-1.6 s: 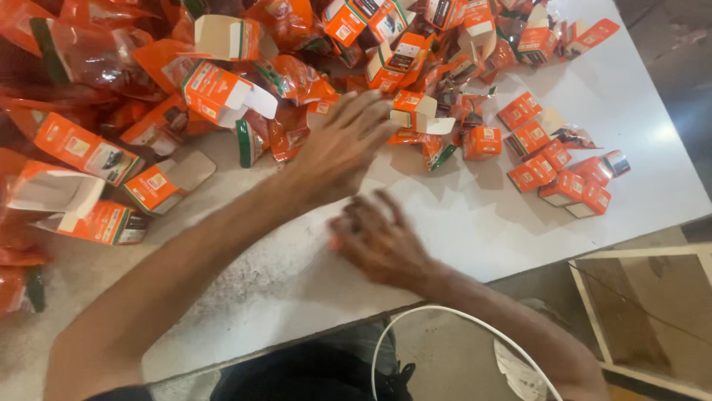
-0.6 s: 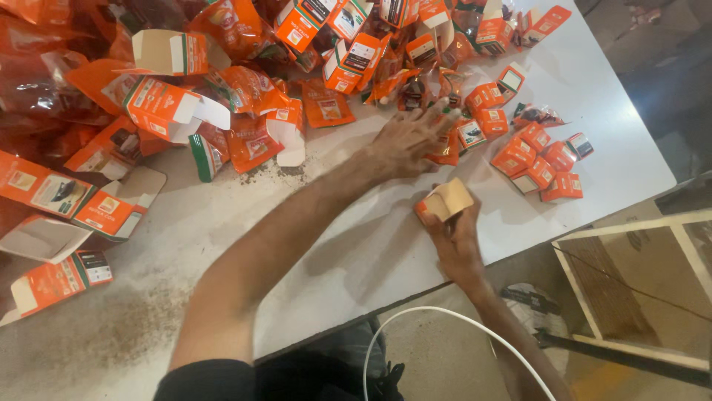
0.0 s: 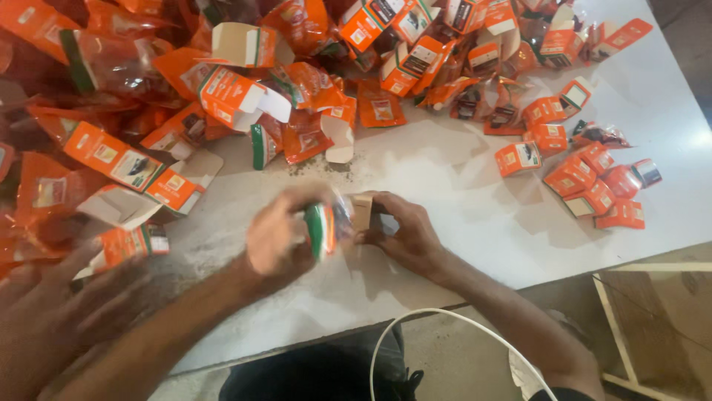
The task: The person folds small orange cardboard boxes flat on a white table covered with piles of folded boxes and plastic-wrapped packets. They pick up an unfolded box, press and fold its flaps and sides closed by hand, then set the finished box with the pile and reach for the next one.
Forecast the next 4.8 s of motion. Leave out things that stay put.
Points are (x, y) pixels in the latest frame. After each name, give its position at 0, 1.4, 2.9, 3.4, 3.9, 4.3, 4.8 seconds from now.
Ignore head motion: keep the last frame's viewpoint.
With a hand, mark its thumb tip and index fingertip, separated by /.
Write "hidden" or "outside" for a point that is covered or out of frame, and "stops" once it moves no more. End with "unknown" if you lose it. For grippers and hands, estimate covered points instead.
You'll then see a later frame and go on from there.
small orange cardboard box: (360, 217) (326, 209) (515, 126) stops
small orange cardboard box: (338, 125) (338, 125) (348, 113) (399, 196) (379, 211) (367, 221) (357, 208)
orange plastic packet: (379, 106) (379, 106) (379, 106) (390, 113) (361, 161) (363, 207) (354, 212)
left hand: (341, 228)/(310, 222) (334, 204)/(328, 204) (361, 140)/(362, 128) (399, 110)/(388, 73) (365, 165)/(363, 141) (352, 237)/(360, 215) (356, 210)/(339, 179)
right hand: (364, 238)/(361, 199) (351, 233)/(347, 195) (403, 211)/(417, 169) (390, 219)/(415, 181) (376, 234)/(387, 203) (361, 236)/(366, 203) (356, 238)/(372, 196)

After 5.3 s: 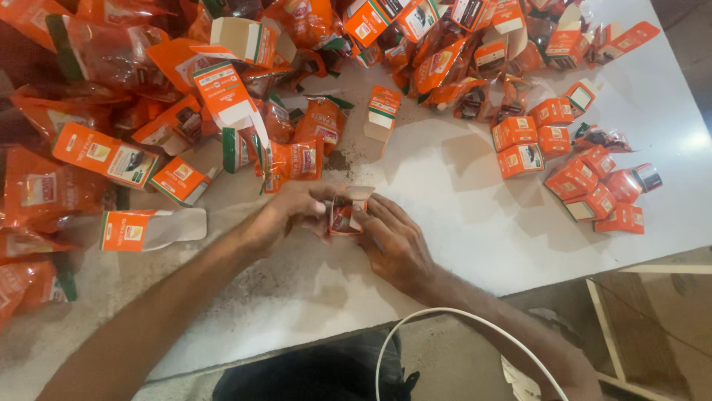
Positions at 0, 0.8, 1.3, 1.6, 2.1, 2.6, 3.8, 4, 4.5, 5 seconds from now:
small orange cardboard box: (347, 214) (351, 218) (391, 197) (494, 131) stops
small orange cardboard box: (382, 113) (382, 113) (382, 113) (395, 120) (366, 214) (350, 208) (347, 207) (349, 215) (354, 215) (349, 210)
orange plastic packet: (322, 120) (322, 120) (322, 120) (322, 120) (328, 136) (352, 223) (341, 208) hidden hidden hidden
left hand: (333, 212)/(348, 206) (347, 240)/(351, 221) (353, 207)/(364, 191) (402, 144)/(409, 130) (351, 136)/(336, 105) (337, 232)/(355, 216) (348, 198)/(351, 188) (346, 234)/(352, 210) (345, 233)/(348, 221) (334, 239)/(351, 224)
right hand: (358, 236)/(357, 208) (358, 239)/(379, 213) (395, 219)/(400, 196) (400, 214)/(444, 165) (366, 235)/(372, 195) (354, 226)/(354, 195) (351, 227)/(357, 203) (354, 229)/(373, 195) (355, 230)/(368, 206) (355, 232)/(365, 209)

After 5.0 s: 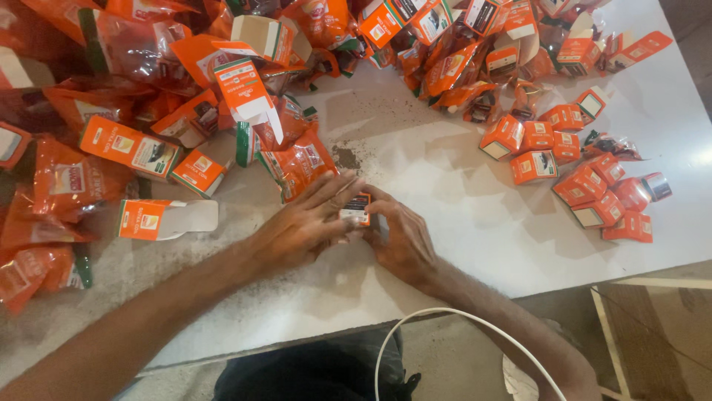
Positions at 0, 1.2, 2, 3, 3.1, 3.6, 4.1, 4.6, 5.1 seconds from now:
small orange cardboard box: (356, 209) (474, 120) stops
small orange cardboard box: (245, 92) (337, 221) (347, 217) (350, 201) (348, 199) (343, 203) (349, 207) (353, 204) (445, 126)
small orange cardboard box: (199, 173) (199, 173) (199, 173) (199, 173) (199, 173) (199, 173) (199, 173) (199, 173) (256, 192)
orange plastic packet: (299, 164) (310, 196) (317, 216) (345, 204) (341, 199) (340, 204) hidden hidden hidden
left hand: (340, 238)/(358, 223) (316, 202)/(320, 175) (321, 225)/(304, 213) (342, 222)/(350, 196) (341, 217)/(350, 192) (330, 211)/(350, 192) (342, 220)/(350, 197) (339, 247)/(338, 223) (274, 219)/(254, 183)
right hand: (361, 232)/(372, 209) (362, 229)/(357, 185) (343, 241)/(351, 196) (346, 236)/(355, 195) (346, 234)/(356, 192) (354, 234)/(349, 199) (351, 232)/(366, 202) (355, 231)/(354, 212) (336, 263)/(326, 216)

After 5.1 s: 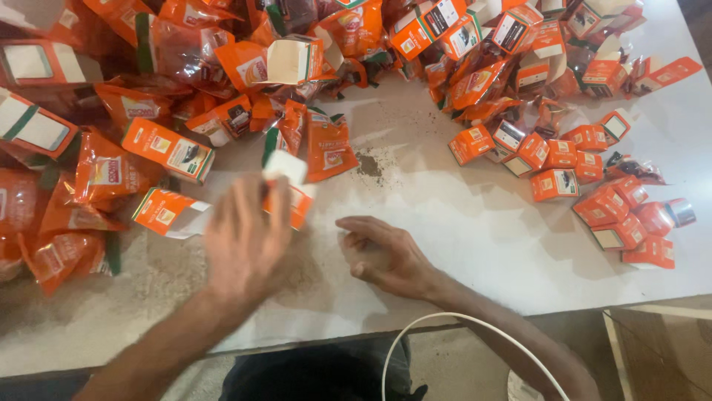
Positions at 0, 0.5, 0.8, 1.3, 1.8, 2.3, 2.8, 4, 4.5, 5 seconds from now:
small orange cardboard box: (286, 198) (383, 198) (379, 208) (371, 222) (369, 217) (364, 216) (363, 216) (375, 217) (372, 217) (406, 177)
orange plastic packet: (328, 147) (326, 142) (332, 204) (368, 215) (370, 220) (363, 214) (360, 216) hidden hidden hidden
left hand: (297, 226)/(281, 189) (319, 165)/(347, 142) (324, 208)/(344, 188) (369, 243)/(365, 222) (354, 239)/(365, 221) (366, 212)/(354, 181) (346, 212)/(368, 202) (365, 230)/(369, 214) (360, 229)/(361, 219) (355, 204)/(364, 175)
right hand: (354, 273)/(346, 225) (380, 223)/(389, 185) (375, 234)/(386, 201) (366, 243)/(369, 209) (363, 245)/(370, 207) (365, 242)/(372, 201) (370, 238)/(373, 210) (365, 238)/(385, 202) (364, 236)/(382, 196) (406, 202)/(437, 165)

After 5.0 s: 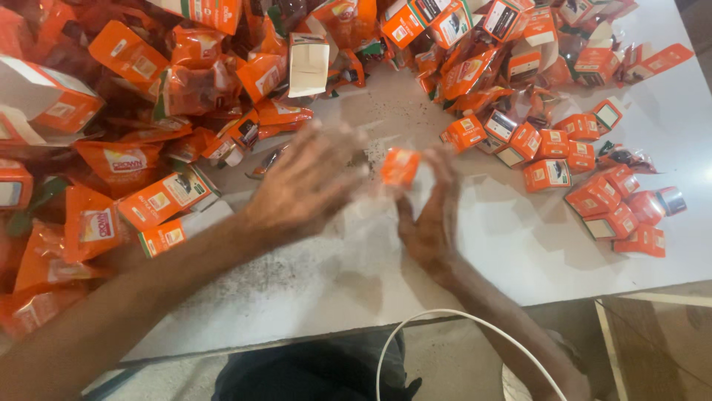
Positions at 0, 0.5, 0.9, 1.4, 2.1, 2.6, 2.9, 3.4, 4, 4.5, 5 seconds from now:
small orange cardboard box: (399, 168) (423, 128) (423, 128) (423, 128) (423, 128) (423, 128) (423, 128) (423, 128) (423, 128) hidden hidden
small orange cardboard box: (308, 65) (389, 181) (367, 206) (382, 219) (362, 204) (358, 200) (352, 208) (364, 215) (365, 213) (453, 167) (532, 160)
small orange cardboard box: (403, 27) (403, 27) (403, 27) (403, 27) (403, 27) (403, 27) (403, 27) (403, 27) (403, 27) (403, 27) (401, 2)
orange plastic packet: (270, 163) (270, 163) (311, 178) (365, 229) (364, 201) (360, 194) hidden hidden hidden hidden hidden
left hand: (348, 197)/(357, 167) (389, 226)/(380, 195) (312, 204)/(315, 180) (353, 240)/(345, 229) (357, 209)/(350, 171) (352, 213)/(366, 191) (355, 202)/(352, 198) (356, 235)/(364, 211) (352, 237)/(350, 225) (349, 210)/(353, 184) (445, 46)/outside
right hand: (399, 194)/(430, 155) (376, 208)/(406, 159) (362, 228)/(367, 183) (360, 235)/(367, 195) (360, 234)/(372, 190) (364, 231)/(357, 191) (365, 232)/(363, 197) (366, 234)/(389, 209) (359, 230)/(373, 173) (436, 176)/(459, 139) (439, 163)/(475, 118)

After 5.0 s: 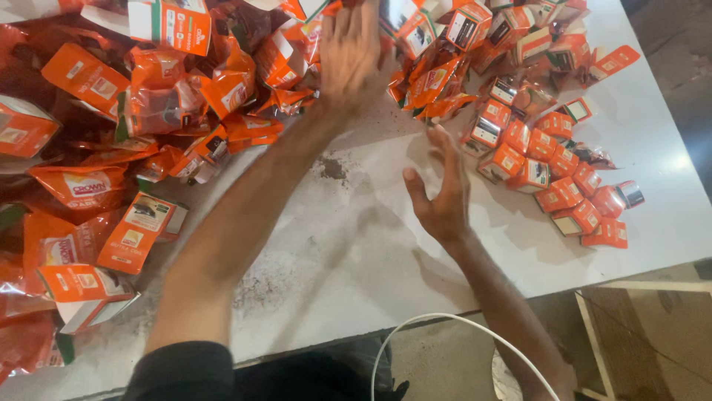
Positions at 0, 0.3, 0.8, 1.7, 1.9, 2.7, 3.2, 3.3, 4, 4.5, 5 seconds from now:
small orange cardboard box: (362, 17) (364, 195) (335, 212) (341, 228) (344, 217) (338, 216) (327, 224) (328, 226) (340, 224) (338, 227) (357, 237)
orange plastic packet: (253, 131) (253, 131) (289, 195) (335, 221) (345, 223) (334, 229) (322, 221) (323, 225) hidden hidden hidden
left hand: (408, 57)/outside (323, 188)/(323, 177) (298, 201)/(290, 176) (314, 236)/(319, 218) (331, 241)/(333, 215) (330, 235)/(336, 215) (325, 226)/(331, 211) (316, 222)/(329, 214) (329, 243)/(332, 227) (314, 252)/(323, 238) (313, 226)/(332, 205)
right hand: (411, 170)/(442, 125) (357, 216)/(358, 177) (329, 237)/(337, 195) (333, 250)/(329, 208) (334, 248)/(336, 211) (332, 250)/(342, 210) (335, 247)/(337, 212) (335, 246)/(336, 213) (339, 246)/(359, 211) (346, 244)/(352, 225) (338, 252)/(347, 195)

